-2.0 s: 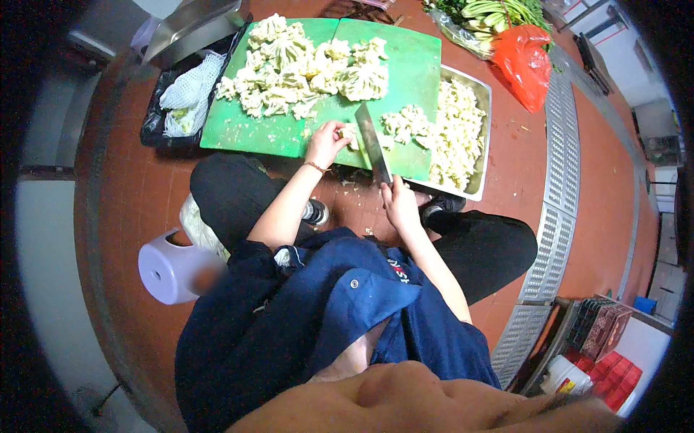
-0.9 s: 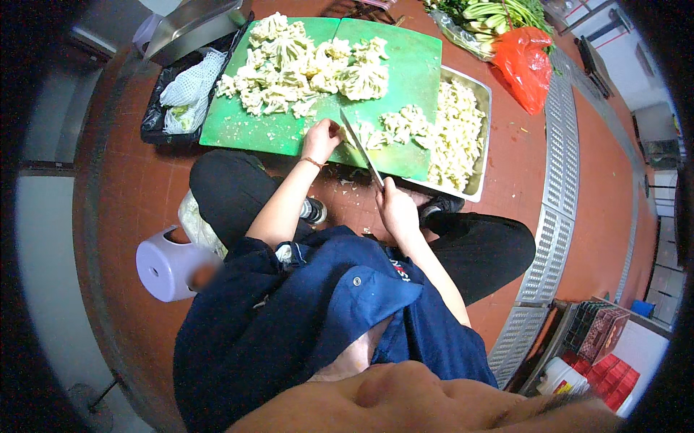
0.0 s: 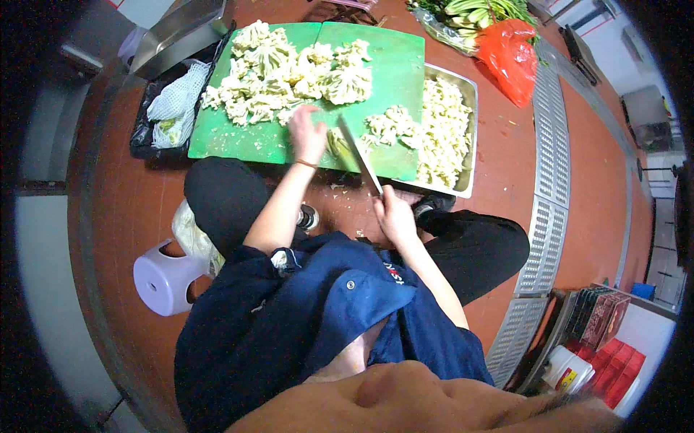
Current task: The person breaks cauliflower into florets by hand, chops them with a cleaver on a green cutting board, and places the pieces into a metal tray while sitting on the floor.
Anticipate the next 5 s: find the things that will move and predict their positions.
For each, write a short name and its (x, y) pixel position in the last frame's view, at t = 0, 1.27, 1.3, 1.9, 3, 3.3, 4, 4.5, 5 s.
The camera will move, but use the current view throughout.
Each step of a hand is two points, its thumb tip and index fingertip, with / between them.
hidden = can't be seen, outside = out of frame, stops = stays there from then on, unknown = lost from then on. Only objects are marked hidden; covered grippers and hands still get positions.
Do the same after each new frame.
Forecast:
steel cleaver: (359, 156) (391, 117) (387, 115) (359, 116) (399, 126) (400, 129) (389, 152) (394, 149) (381, 152)
large cauliflower chunk: (348, 84) (354, 103) (354, 104) (355, 106) (366, 116) (371, 114) (367, 116) stops
left hand: (320, 123)/(315, 110) (343, 120)/(341, 99) (344, 125)/(342, 103) (344, 120)/(334, 101) (343, 132)/(346, 117) (367, 126)/(369, 104) (364, 132)/(367, 127) (364, 126)/(355, 107) (365, 130)/(357, 110)
right hand: (375, 200)/(382, 194) (396, 163)/(403, 162) (394, 164)/(401, 163) (370, 158)/(378, 158) (403, 171)/(410, 172) (403, 172)/(410, 174) (394, 192)/(401, 188) (397, 194)/(404, 194) (394, 191)/(396, 189)

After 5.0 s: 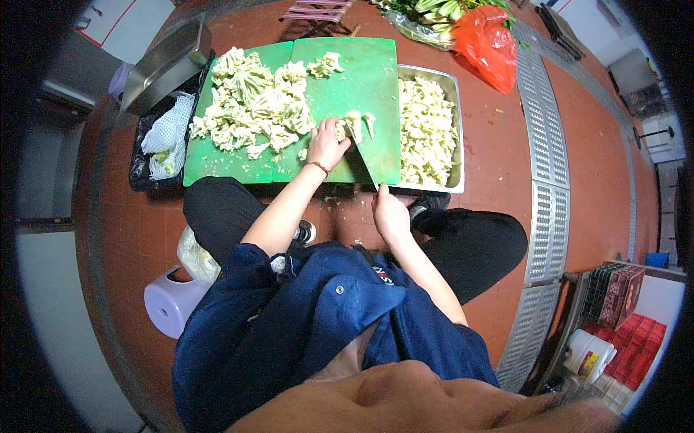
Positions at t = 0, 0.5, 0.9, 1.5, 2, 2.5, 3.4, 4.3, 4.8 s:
steel cleaver: (363, 160) (380, 138) (371, 144) (373, 147) (369, 148) (377, 138) (364, 162) (363, 159) (355, 156)
left hand: (346, 140)/(336, 122) (353, 120)/(352, 105) (353, 126)/(349, 118) (350, 127)/(348, 119) (352, 126)/(352, 117) (354, 115)/(351, 107) (330, 144)/(322, 128) (329, 148)/(325, 128) (325, 150)/(320, 131)
right hand: (381, 197)/(383, 195) (387, 180)/(396, 180) (381, 180)/(390, 181) (384, 190)/(393, 191) (381, 188)/(391, 187) (384, 179)/(392, 178) (373, 195)/(378, 198) (377, 198)/(385, 197) (371, 193)/(380, 191)

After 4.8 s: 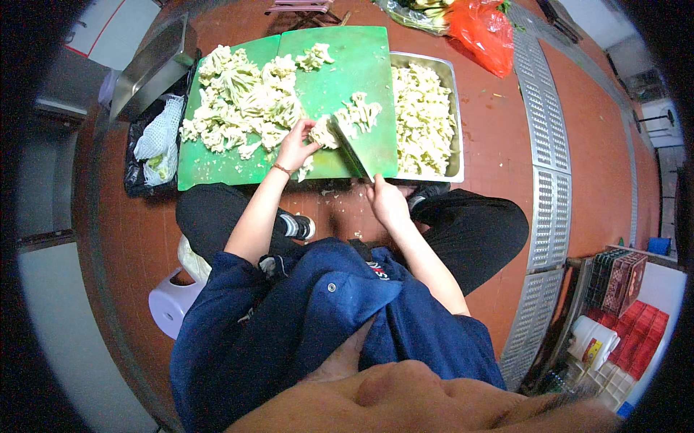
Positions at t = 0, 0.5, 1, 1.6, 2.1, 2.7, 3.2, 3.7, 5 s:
steel cleaver: (350, 149) (346, 155) (355, 151) (352, 154) (349, 152) (354, 151) (349, 145) (349, 138) (365, 140)
left hand: (320, 144)/(314, 124) (319, 139)/(311, 128) (321, 138)/(315, 126) (321, 139)/(315, 129) (313, 137)/(307, 126) (311, 138)/(301, 124) (324, 127)/(323, 116) (325, 136)/(316, 119) (331, 136)/(332, 118)

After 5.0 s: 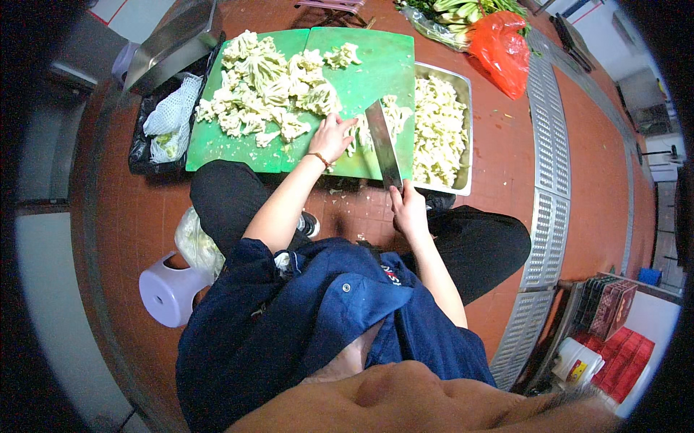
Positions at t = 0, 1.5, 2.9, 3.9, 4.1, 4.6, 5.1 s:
steel cleaver: (384, 144) (359, 152) (354, 163) (357, 153) (345, 163) stops
small cauliflower floret: (293, 128) (293, 128) (293, 128) (320, 138) stops
left hand: (349, 136)/(352, 119) (319, 145)/(321, 128) (326, 150)/(321, 143) (317, 142)/(313, 126) (317, 143)/(310, 131) stops
right hand: (391, 187)/(399, 189) (376, 193)/(385, 193) (373, 201)/(382, 200) (373, 193)/(383, 192) (366, 205)/(375, 201) (369, 201)/(371, 197) (365, 199)/(374, 196)

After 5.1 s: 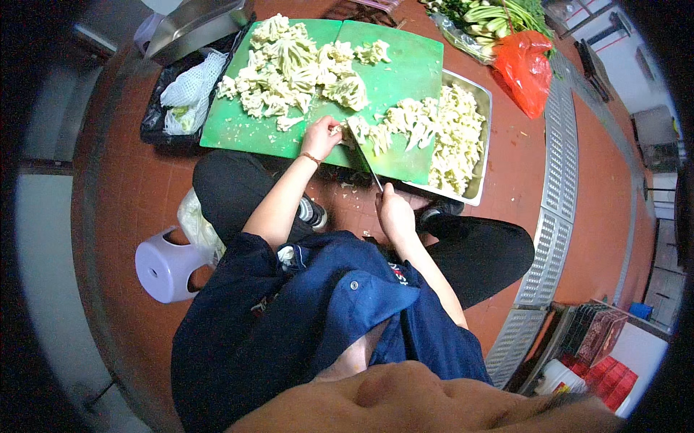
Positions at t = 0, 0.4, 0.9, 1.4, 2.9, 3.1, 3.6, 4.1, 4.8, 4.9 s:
steel cleaver: (364, 155) (361, 156) (367, 153) (356, 157) (371, 148) (382, 138) stops
left hand: (340, 134)/(336, 125) (333, 135)/(327, 130) (334, 140)/(332, 127) (334, 143)/(329, 136) (297, 106)/(298, 110) (283, 99)/(293, 102) (278, 132)/(283, 140) (284, 141)/(280, 124) (278, 132)/(276, 110) (305, 129)/(298, 108)
right hand: (379, 196)/(388, 195) (376, 197)/(385, 196) (380, 195)/(389, 194) (380, 192)/(382, 191) (386, 189)/(396, 188) (394, 182)/(403, 185) stops

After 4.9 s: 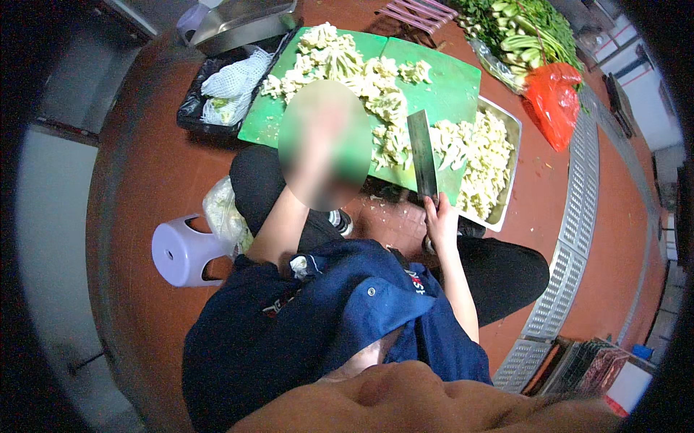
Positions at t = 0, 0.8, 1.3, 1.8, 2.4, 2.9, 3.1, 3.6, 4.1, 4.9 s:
steel cleaver: (422, 154) (400, 174) (405, 166) (544, 146) (551, 156) (489, 143) (454, 155) (420, 177) (430, 175) (436, 159)
cauliflower wedge: (388, 105) (388, 105) (388, 105) (388, 105) (388, 105) (393, 145) (390, 134) (397, 139) (385, 141) (396, 141)
left hand: (353, 134)/(347, 113) (375, 154)/(375, 145) (376, 158)/(367, 132) (416, 174)/(415, 131) (449, 130)/(455, 101) (388, 135)/(407, 126) (395, 144)/(380, 111) (396, 150)/(399, 122) (387, 147)/(390, 125) (401, 137)/(399, 119)
right hand: (427, 198)/(435, 202) (416, 214)/(423, 212) (416, 208)/(425, 206) (534, 195)/(535, 202) (538, 198)/(539, 199) (489, 190)/(496, 197) (462, 199)/(469, 202) (419, 219)/(426, 223) (429, 213)/(432, 218) (436, 198)/(444, 200)

